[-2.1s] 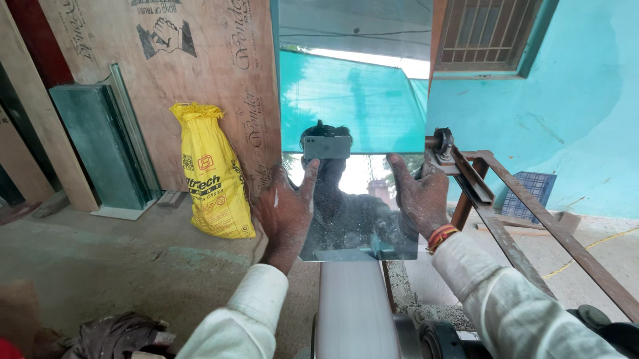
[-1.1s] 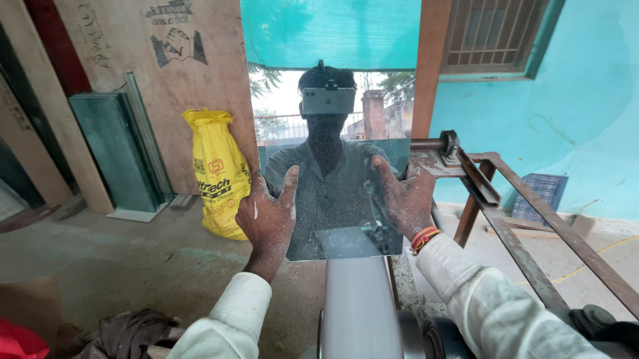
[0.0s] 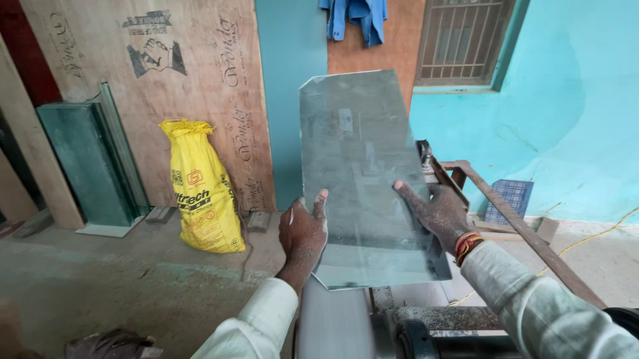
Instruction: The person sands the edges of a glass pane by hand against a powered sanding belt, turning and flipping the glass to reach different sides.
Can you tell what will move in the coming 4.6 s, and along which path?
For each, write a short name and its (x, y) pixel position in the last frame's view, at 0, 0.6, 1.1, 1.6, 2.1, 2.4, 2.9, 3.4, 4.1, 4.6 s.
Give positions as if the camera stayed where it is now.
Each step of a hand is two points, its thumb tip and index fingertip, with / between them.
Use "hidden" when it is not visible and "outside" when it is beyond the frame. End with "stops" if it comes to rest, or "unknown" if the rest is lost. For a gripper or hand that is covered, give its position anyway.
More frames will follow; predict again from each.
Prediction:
reflective glass pane with clipped corners: (367, 179) (308, 179) (304, 180) (287, 165) (280, 158) (275, 154) (265, 150) (292, 191) (298, 196) (287, 172)
left hand: (324, 191)/(299, 201) (283, 191)/(261, 220) (285, 199)/(289, 233) (275, 203)/(289, 239) (274, 203)/(283, 243) (272, 205)/(283, 242) (270, 205)/(282, 242) (273, 214)/(280, 249) (278, 216)/(291, 248) (276, 208)/(285, 246)
right hand: (400, 188)/(419, 208) (360, 179)/(381, 204) (355, 168)/(378, 192) (343, 162)/(371, 165) (341, 155)/(377, 171) (337, 155)/(374, 170) (336, 154)/(375, 167) (340, 179)/(370, 193) (344, 183)/(374, 202) (345, 165)/(374, 174)

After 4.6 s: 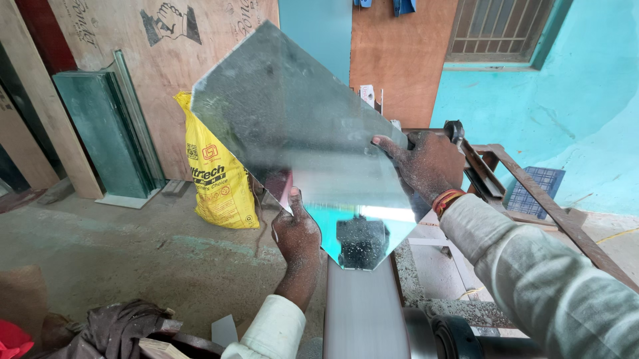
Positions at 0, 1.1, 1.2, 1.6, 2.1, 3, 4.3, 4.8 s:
reflective glass pane with clipped corners: (310, 150) (302, 133) (305, 143) (316, 183) (313, 181) (302, 198) (267, 204) (264, 195)
left hand: (296, 187)/(304, 227) (295, 185)/(304, 228) (295, 188)/(304, 227) (294, 204)/(305, 244) (296, 206)/(300, 244) (169, 157)/(151, 183) (165, 174)/(142, 200) (158, 165)/(135, 194)
right hand: (373, 145)/(403, 156) (372, 133)/(408, 150) (373, 138)/(403, 157) (367, 167)/(397, 182) (375, 160)/(401, 187) (377, 132)/(429, 128) (379, 166)/(391, 195) (383, 163)/(398, 193)

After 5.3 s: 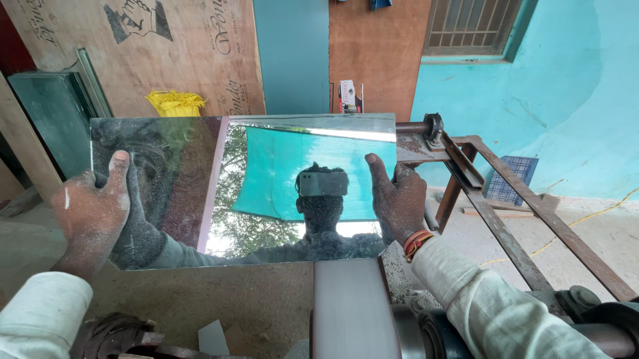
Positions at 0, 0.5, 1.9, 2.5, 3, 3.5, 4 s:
reflective glass pane with clipped corners: (246, 191) (245, 191) (252, 189) (306, 187) (346, 186) (390, 185) (411, 185)
left hand: (127, 158)/(106, 191) (129, 158)/(105, 189) (139, 154)/(116, 191) (196, 158)/(179, 184) (237, 161)/(218, 182) (280, 160)/(265, 180) (303, 159)/(288, 183)
right hand: (368, 158)/(386, 196) (371, 158)/(384, 192) (371, 151)/(387, 190) (417, 151)/(428, 189) (457, 151)/(463, 183) (493, 146)/(506, 186) (519, 142)/(531, 184)

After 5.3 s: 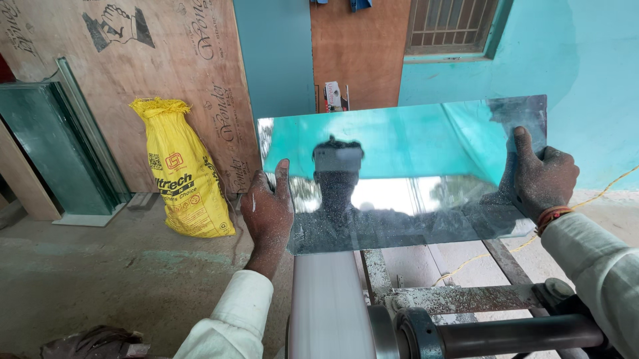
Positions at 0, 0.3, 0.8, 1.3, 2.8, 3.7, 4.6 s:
reflective glass pane with clipped corners: (404, 179) (403, 183) (364, 187) (295, 194) (322, 205) (402, 182) (260, 200)
left hand: (285, 163)/(277, 189) (284, 164)/(275, 187) (247, 170)/(240, 190) (173, 177)/(168, 206) (208, 184)/(191, 201) (281, 174)/(272, 195) (112, 204)/(114, 226)
right hand: (517, 134)/(528, 173) (509, 138)/(522, 175) (472, 149)/(481, 183) (408, 157)/(416, 188) (426, 169)/(432, 202) (534, 137)/(527, 180) (390, 138)/(397, 180)

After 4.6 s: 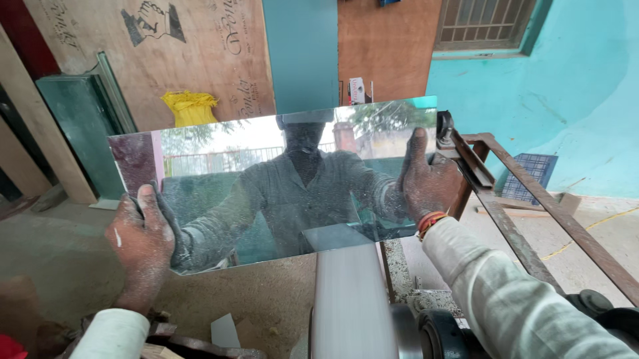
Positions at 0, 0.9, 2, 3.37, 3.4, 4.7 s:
reflective glass pane with clipped corners: (285, 187) (257, 202) (421, 191) (257, 200) (254, 199) (420, 194)
left hand: (148, 187)/(148, 208) (131, 188)/(124, 210) (309, 173)/(297, 189) (111, 200)/(111, 212) (108, 200)/(108, 212) (300, 179)/(293, 193)
right hand: (416, 129)/(421, 173) (376, 150)/(382, 184) (534, 145)/(545, 178) (390, 149)/(396, 197) (388, 150)/(394, 197) (544, 141)/(553, 176)

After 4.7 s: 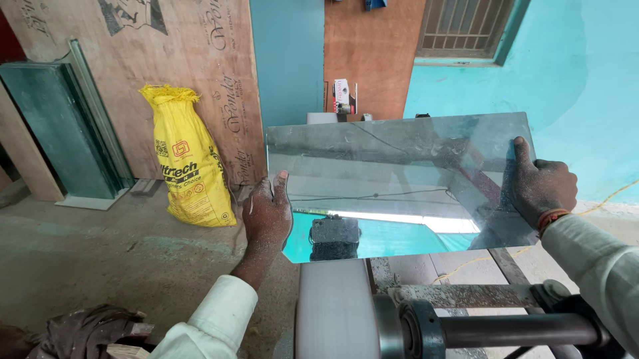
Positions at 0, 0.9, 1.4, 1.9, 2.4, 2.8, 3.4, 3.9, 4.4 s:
reflective glass pane with clipped corners: (401, 189) (398, 115) (332, 97) (361, 117) (344, 130) (338, 133) (336, 156) (334, 131) (334, 122)
left hand: (284, 173)/(277, 188) (248, 184)/(262, 186) (221, 205)/(249, 188) (266, 180)/(260, 185) (268, 197)/(268, 200) (262, 193)/(266, 194) (272, 199)/(261, 210) (275, 192)/(261, 190) (275, 189)/(254, 185)
right hand: (517, 140)/(524, 174) outside (382, 119)/(383, 138) (391, 141)/(386, 144) (376, 154)/(380, 160) (367, 152)/(370, 158) (363, 162)/(367, 167) (361, 151)/(372, 161) (364, 150)/(377, 162)

